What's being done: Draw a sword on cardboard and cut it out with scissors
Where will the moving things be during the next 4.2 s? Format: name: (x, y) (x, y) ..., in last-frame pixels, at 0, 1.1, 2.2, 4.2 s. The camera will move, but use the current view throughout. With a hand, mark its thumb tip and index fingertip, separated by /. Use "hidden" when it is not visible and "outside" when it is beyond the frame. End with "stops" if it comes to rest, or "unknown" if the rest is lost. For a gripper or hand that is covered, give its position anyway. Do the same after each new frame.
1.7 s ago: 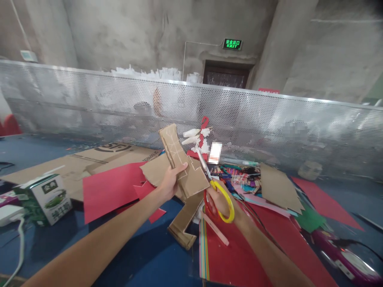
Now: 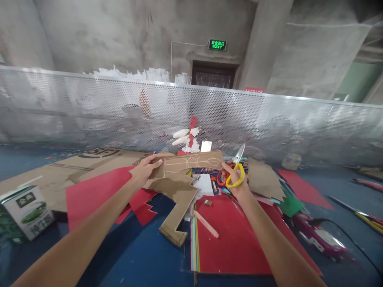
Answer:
cardboard piece with sword drawing: (186, 163) (166, 204) (157, 205) (130, 186)
scissors with yellow and red handles: (233, 170) (209, 175) (206, 184) hidden
left hand: (165, 161)/(164, 157) (183, 171)/(181, 166) (177, 170)/(179, 167) (180, 161)/(182, 169)
right hand: (222, 163)/(229, 164) (202, 172)/(202, 177) (198, 178)/(200, 192) unknown

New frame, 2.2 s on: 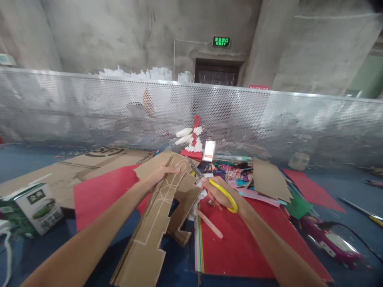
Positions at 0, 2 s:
cardboard piece with sword drawing: (160, 203) (134, 184)
left hand: (180, 169)/(183, 166) (183, 160)/(185, 168)

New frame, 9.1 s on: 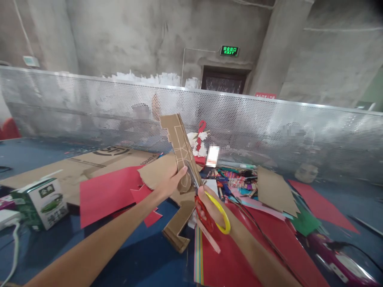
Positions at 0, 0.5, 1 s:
left hand: (188, 165)/(191, 163) (193, 169)/(196, 171) (192, 169)/(195, 170)

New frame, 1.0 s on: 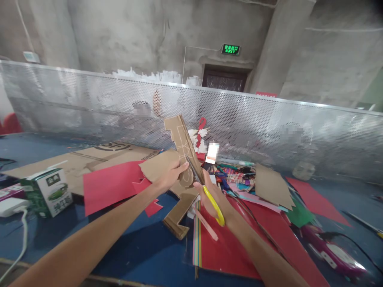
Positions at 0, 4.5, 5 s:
scissors with yellow and red handles: (205, 191) (199, 189) (197, 191)
left hand: (192, 162)/(195, 164) (182, 156)/(182, 160) (181, 155)/(181, 159)
right hand: (194, 180)/(200, 168) (190, 183)/(193, 194) (189, 183)/(193, 195)

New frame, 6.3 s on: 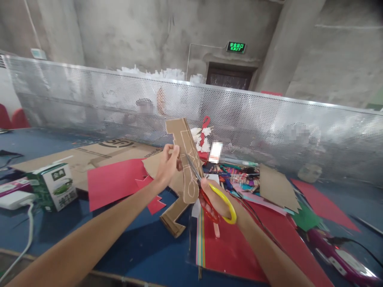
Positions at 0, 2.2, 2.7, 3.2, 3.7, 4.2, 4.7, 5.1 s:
cardboard piece with sword drawing: (186, 158) (168, 167) (174, 166) (179, 166) (180, 165) (156, 160) (160, 161) (161, 161)
scissors with yellow and red handles: (207, 190) (233, 186) (228, 183) (224, 180) (225, 178) (211, 183) stops
left hand: (180, 146)/(178, 154) (168, 142)/(167, 147) unknown
right hand: (199, 178)/(200, 198) (234, 172)/(215, 190) unknown

